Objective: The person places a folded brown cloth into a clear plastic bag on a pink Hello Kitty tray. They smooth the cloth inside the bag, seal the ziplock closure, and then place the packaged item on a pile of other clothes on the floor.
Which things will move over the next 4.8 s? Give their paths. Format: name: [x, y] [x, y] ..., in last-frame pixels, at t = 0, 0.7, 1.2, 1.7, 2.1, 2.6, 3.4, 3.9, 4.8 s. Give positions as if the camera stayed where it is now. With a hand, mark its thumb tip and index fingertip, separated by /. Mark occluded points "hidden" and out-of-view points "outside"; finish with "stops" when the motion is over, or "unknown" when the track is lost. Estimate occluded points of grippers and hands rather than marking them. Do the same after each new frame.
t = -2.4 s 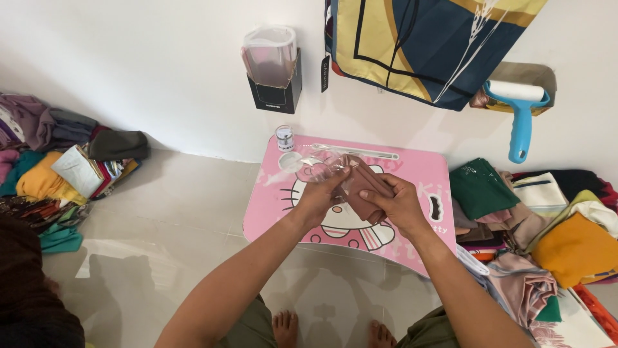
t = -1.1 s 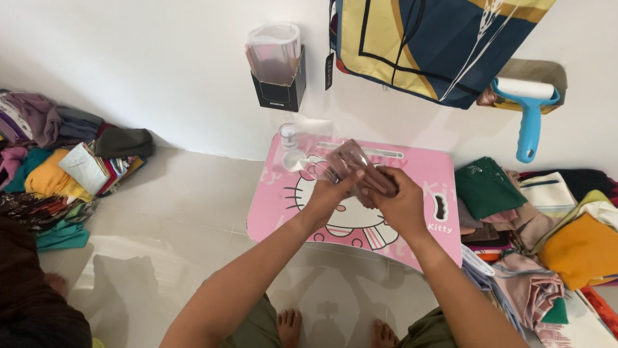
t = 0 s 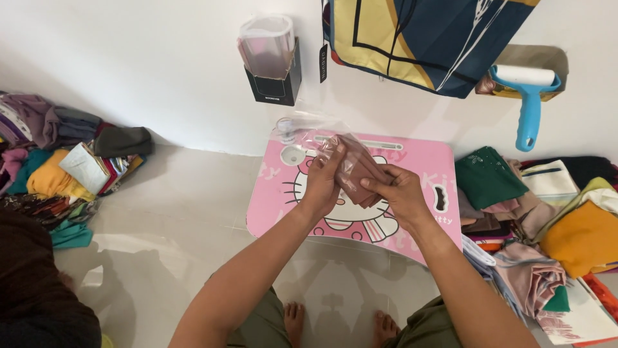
folded brown cloth: [355, 170] [351, 159] [354, 158] [347, 156] [343, 158] [337, 163] [341, 165] [341, 166] [333, 165]
clear plastic bag: [326, 153] [331, 146] [334, 142] [330, 142] [334, 145] [329, 154] [335, 159] [333, 161] [326, 160]
left hand: [346, 144]/[344, 150] [368, 156]/[360, 155] [327, 137]/[330, 122] [347, 147]/[350, 143] [348, 149]/[359, 153] [299, 144]/[335, 136] [291, 138]/[333, 135] [293, 138]/[338, 136] [285, 135]/[326, 131]
right hand: [359, 184]/[367, 169] [363, 179]/[371, 166] [364, 179]/[372, 162] [369, 185]/[372, 164] [362, 184]/[366, 168] [356, 190]/[360, 164] [343, 215]/[342, 170] [340, 215]/[342, 192] [351, 227]/[350, 170]

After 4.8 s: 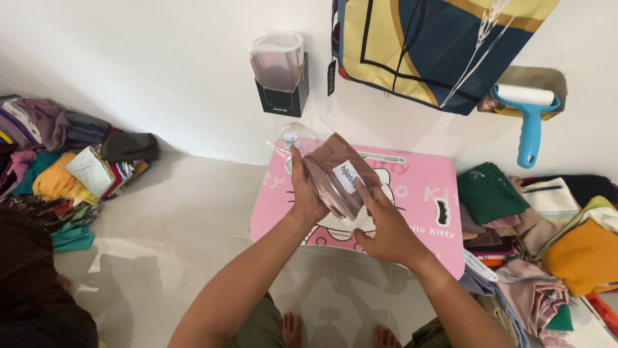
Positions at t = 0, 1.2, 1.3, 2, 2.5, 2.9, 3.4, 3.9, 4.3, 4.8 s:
folded brown cloth: [340, 175] [351, 180] [354, 181] [361, 187] [364, 185] [364, 181] [357, 182] [361, 180] [361, 159] [365, 152]
clear plastic bag: [333, 170] [347, 175] [349, 176] [358, 182] [361, 180] [364, 179] [358, 181] [362, 179] [367, 169] [370, 160]
left hand: [294, 144]/[333, 142] [307, 150]/[352, 152] [307, 149]/[356, 152] [323, 146]/[368, 153] [328, 149]/[369, 155] [341, 136]/[364, 143] [359, 138]/[349, 152] [352, 136]/[352, 144] [395, 151]/[342, 149] [420, 210]/[400, 151]
right hand: [356, 237]/[356, 180] [351, 223]/[350, 186] [353, 230]/[347, 187] [345, 238]/[337, 197] [347, 228]/[352, 210] [360, 211]/[354, 212] [353, 197]/[354, 162] [358, 186]/[366, 145] [360, 180]/[367, 141] [371, 211]/[374, 179]

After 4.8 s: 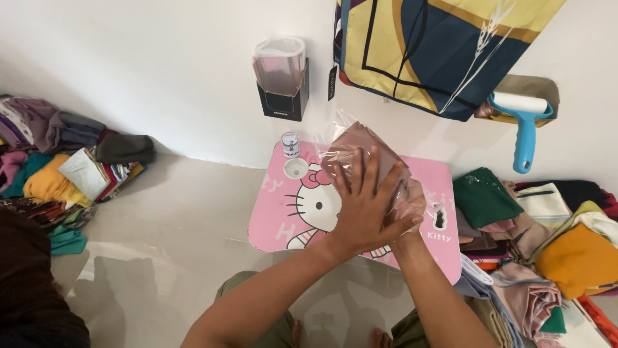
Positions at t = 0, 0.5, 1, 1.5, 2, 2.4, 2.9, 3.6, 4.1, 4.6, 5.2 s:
folded brown cloth: [366, 161] [367, 161] [366, 164] [365, 166] [384, 163] [348, 187] [358, 186] [360, 181] [344, 187] [346, 187] [355, 188]
clear plastic bag: [371, 169] [372, 168] [369, 170] [369, 171] [387, 175] [353, 200] [360, 198] [363, 195] [349, 201] [351, 201] [356, 200]
left hand: [422, 221]/[401, 162] [436, 230]/[417, 168] [430, 221]/[430, 188] [432, 221]/[440, 198] [408, 199]/[402, 174] [305, 154]/[359, 160] [307, 159]/[365, 165] [306, 157]/[356, 171] [301, 160]/[343, 162] [322, 153]/[351, 170] [332, 160]/[352, 173]
right hand: [371, 220]/[374, 188] [373, 230]/[375, 197] [371, 232]/[372, 200] [372, 235]/[372, 203] [338, 220]/[338, 181] [339, 216]/[339, 177] [324, 232]/[337, 183] [322, 219]/[333, 175] [332, 217]/[325, 180] [333, 229]/[336, 185] [331, 229]/[336, 180]

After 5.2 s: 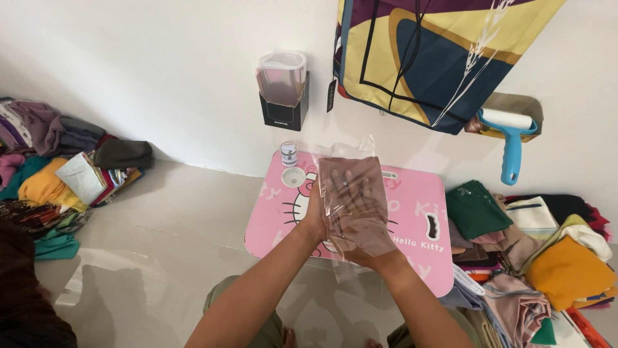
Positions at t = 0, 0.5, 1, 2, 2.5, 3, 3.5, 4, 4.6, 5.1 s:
folded brown cloth: [352, 191] [350, 193] [349, 187] [344, 179] [334, 177] [332, 174] [336, 175] [329, 168] [319, 157] [323, 160]
clear plastic bag: [353, 203] [353, 206] [353, 198] [348, 189] [339, 187] [338, 184] [342, 186] [337, 179] [328, 169] [330, 170]
left hand: [331, 163]/[350, 177] [329, 164]/[352, 177] [313, 160]/[356, 167] [296, 161]/[338, 169] [286, 159]/[327, 157] [284, 160]/[329, 155] [289, 159]/[331, 155] [280, 160]/[329, 150] [261, 154]/[313, 139] [269, 157]/[318, 143]
right hand: [328, 230]/[334, 183] [326, 234]/[334, 181] [321, 222]/[324, 189] [331, 215]/[333, 181] [343, 222]/[331, 186] [340, 232]/[333, 201] [343, 222]/[335, 185] [354, 225]/[338, 196] [360, 212]/[353, 194] [341, 207]/[341, 208]

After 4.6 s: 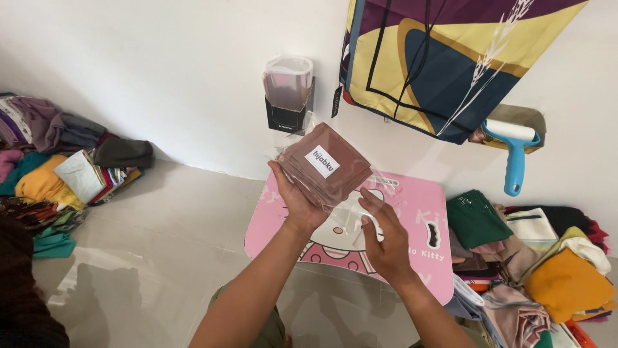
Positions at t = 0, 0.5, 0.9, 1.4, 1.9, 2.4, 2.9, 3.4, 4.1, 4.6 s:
folded brown cloth: [324, 162] [329, 165] [324, 164] [315, 164] [312, 160] [316, 157] [362, 156] [361, 214] [347, 204] [359, 203]
clear plastic bag: [333, 174] [335, 175] [332, 174] [327, 175] [326, 171] [325, 162] [374, 156] [363, 201] [354, 187] [366, 179]
left hand: [267, 157]/[319, 144] [274, 160]/[323, 148] [269, 161]/[314, 148] [260, 163]/[305, 150] [258, 163]/[302, 136] [271, 164]/[304, 145] [268, 164]/[320, 149] [348, 190]/[347, 165] [348, 172]/[345, 170] [355, 182]/[351, 179]
right hand: [364, 218]/[358, 201] [345, 213]/[345, 213] [354, 228]/[337, 217] [348, 226]/[347, 224] [381, 218]/[347, 210] [355, 186]/[339, 176] [423, 172]/[407, 160] [379, 186]/[367, 193] [371, 194]/[371, 191] [390, 183]/[395, 165]

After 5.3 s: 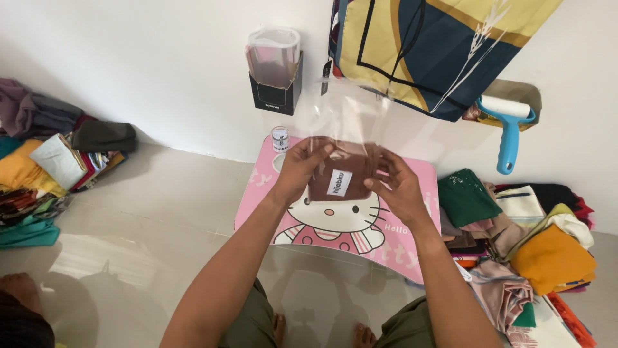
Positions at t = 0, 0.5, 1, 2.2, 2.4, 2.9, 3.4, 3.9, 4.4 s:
folded brown cloth: [342, 174] [347, 189] [345, 166] [351, 181] [351, 182] [355, 185] [354, 182] [352, 184] [354, 189]
clear plastic bag: [346, 146] [362, 161] [339, 141] [365, 154] [364, 155] [368, 159] [367, 159] [365, 162] [364, 167]
left hand: [330, 149]/[328, 145] [346, 159]/[348, 154] [316, 133]/[322, 138] [342, 148]/[347, 146] [345, 145]/[352, 146] [341, 147]/[348, 145] [341, 150]/[346, 145] [338, 151]/[341, 151] [333, 158]/[337, 155]
right hand: [365, 183]/[378, 150] [380, 165]/[376, 161] [370, 171]/[371, 179] [379, 162]/[381, 153] [380, 162]/[380, 160] [385, 160]/[382, 159] [382, 160]/[381, 159] [388, 170]/[390, 170] [383, 174]/[386, 172]

